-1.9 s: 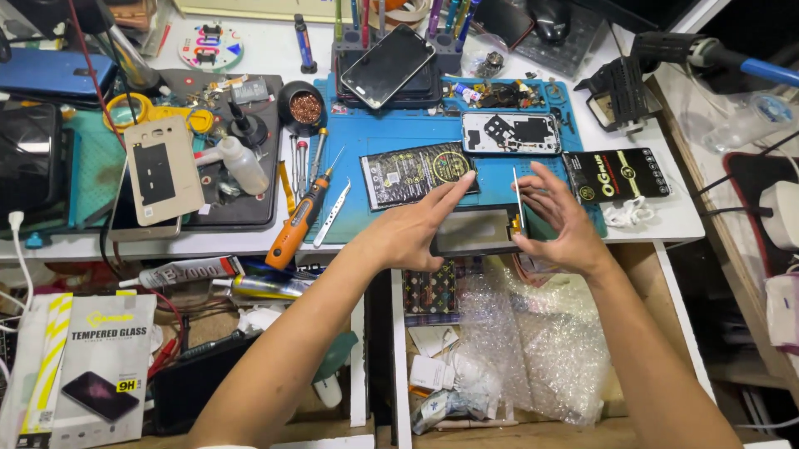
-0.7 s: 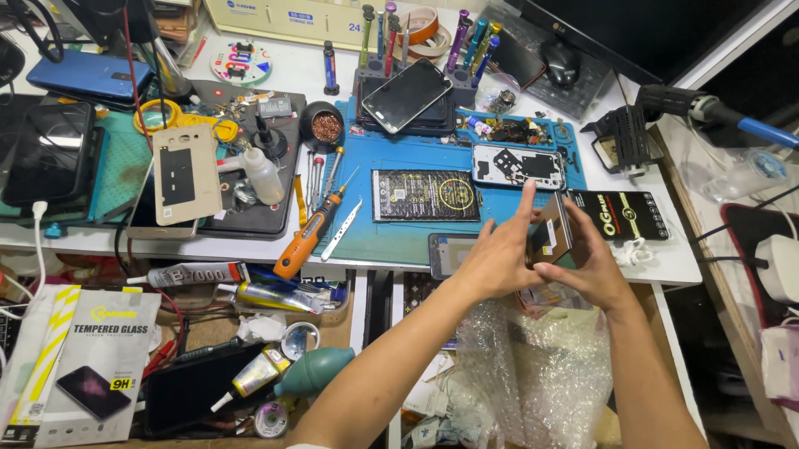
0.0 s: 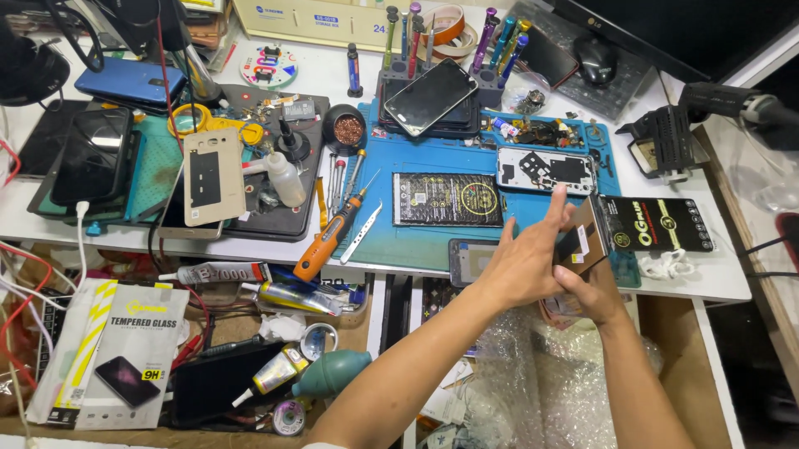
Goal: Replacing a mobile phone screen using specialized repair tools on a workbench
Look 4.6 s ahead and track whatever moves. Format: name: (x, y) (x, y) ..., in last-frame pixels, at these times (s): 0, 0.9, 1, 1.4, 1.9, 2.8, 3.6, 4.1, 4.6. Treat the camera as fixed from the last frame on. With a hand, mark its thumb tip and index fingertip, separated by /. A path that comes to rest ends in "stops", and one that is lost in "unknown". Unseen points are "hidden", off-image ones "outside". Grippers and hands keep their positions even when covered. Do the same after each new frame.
opened phone with attached replacement screen: (574, 244) (544, 266) (544, 267) (545, 264) (546, 263) (551, 258) stops
curved metal tweezers: (361, 233) (380, 216) (382, 214) (389, 203) (505, 239) (536, 233) stops
left hand: (561, 283)/(558, 186) (391, 227)/(392, 200) (377, 232)/(370, 219) (382, 214)/(379, 214) (500, 246)/(495, 244) (534, 238)/(527, 238) stops
right hand: (548, 266)/(553, 230) (565, 262)/(580, 210) (565, 262)/(579, 212) (565, 260)/(572, 216) stops

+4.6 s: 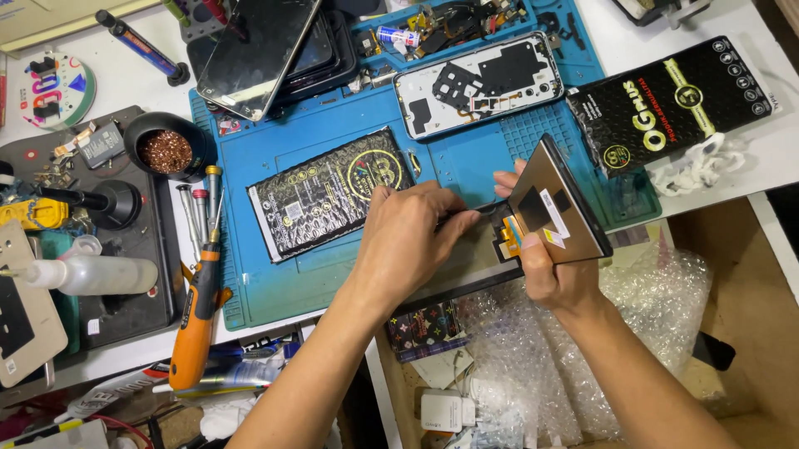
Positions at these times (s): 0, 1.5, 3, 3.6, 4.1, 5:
curved metal tweezers: (477, 210) (475, 213) (405, 230) (436, 220) (445, 219) (402, 234)
black bubble pouch with round yellow logo: (332, 193) (328, 197) (301, 198) stops
left hand: (475, 218)/(463, 217) (470, 221)/(459, 220) (403, 238)/(395, 238) (432, 229)/(423, 230) (440, 225)/(433, 227) (399, 244)/(393, 245)

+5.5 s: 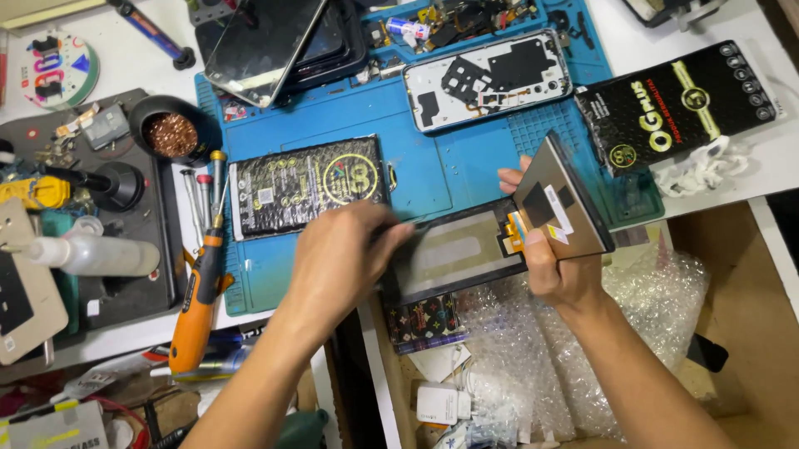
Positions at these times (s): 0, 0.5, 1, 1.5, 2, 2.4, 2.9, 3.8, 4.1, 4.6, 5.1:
curved metal tweezers: (412, 224) (446, 212) (371, 239) (369, 238) (353, 251) (373, 271) (371, 266) (372, 259) (367, 273) stops
left hand: (407, 232)/(400, 233) (442, 224)/(434, 225) (369, 248)/(359, 250) (369, 244)/(358, 250) (354, 263)/(358, 275) (374, 282)/(372, 296) (374, 277)/(370, 297) (373, 267)/(371, 286) (367, 282)/(364, 298) (364, 278)/(361, 288) (363, 283)/(359, 293)
right hand: (525, 232)/(519, 164) (523, 228)/(517, 162) (526, 231)/(520, 165) (527, 227)/(528, 160) (529, 227)/(526, 162) (532, 227)/(520, 162) (533, 226)/(522, 160) (531, 227)/(520, 164) (529, 227)/(525, 162) (535, 229)/(539, 162) (529, 229)/(541, 168)

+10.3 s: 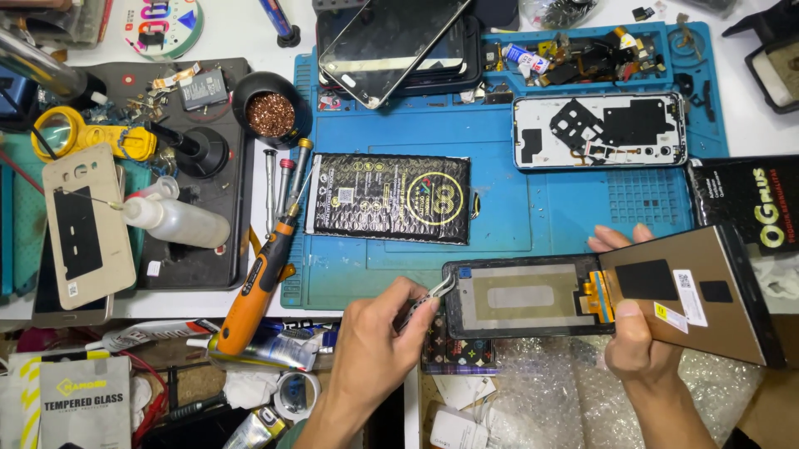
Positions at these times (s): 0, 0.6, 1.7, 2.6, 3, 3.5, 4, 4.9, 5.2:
curved metal tweezers: (432, 293) (431, 290) (451, 275) (450, 260) (443, 260) (536, 253) (570, 250) stops
left hand: (436, 303)/(429, 309) (434, 299)/(427, 306) (453, 283)/(443, 289) (448, 271)/(446, 277) (439, 274)/(440, 276) (531, 263)/(524, 263) (567, 259)/(558, 259) (574, 256)/(563, 256) (572, 256)/(562, 257)

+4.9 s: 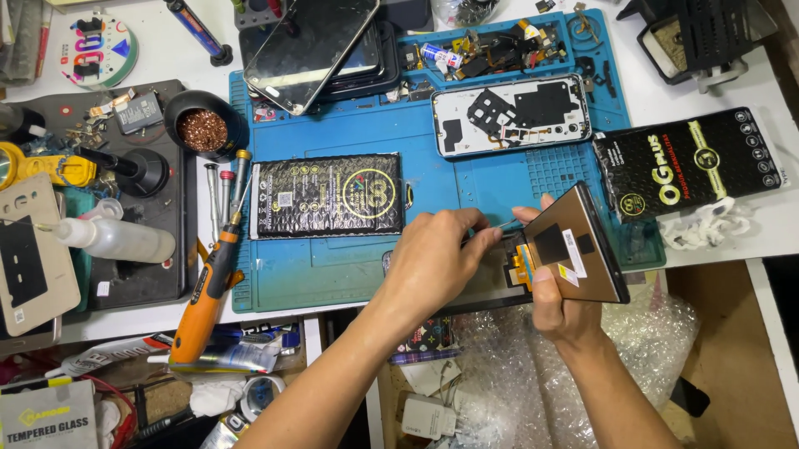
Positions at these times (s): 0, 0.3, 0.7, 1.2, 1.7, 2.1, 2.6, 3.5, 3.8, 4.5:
curved metal tweezers: (497, 227) (498, 226) (496, 227) (453, 234) (393, 255) (485, 238) (495, 237) (446, 244) stops
left hand: (494, 234)/(489, 235) (493, 233)/(488, 236) (493, 234)/(486, 237) (453, 250)/(451, 252) (395, 270)/(398, 267) (482, 252)/(475, 249) (493, 245)/(482, 246) (446, 258)/(437, 257) stops
right hand: (539, 267)/(540, 196) (538, 269)/(545, 198) (538, 268)/(543, 198) (540, 267)/(548, 198) (540, 268)/(544, 199) (538, 269)/(541, 199) (537, 267)/(529, 209) (539, 270)/(536, 200) stops

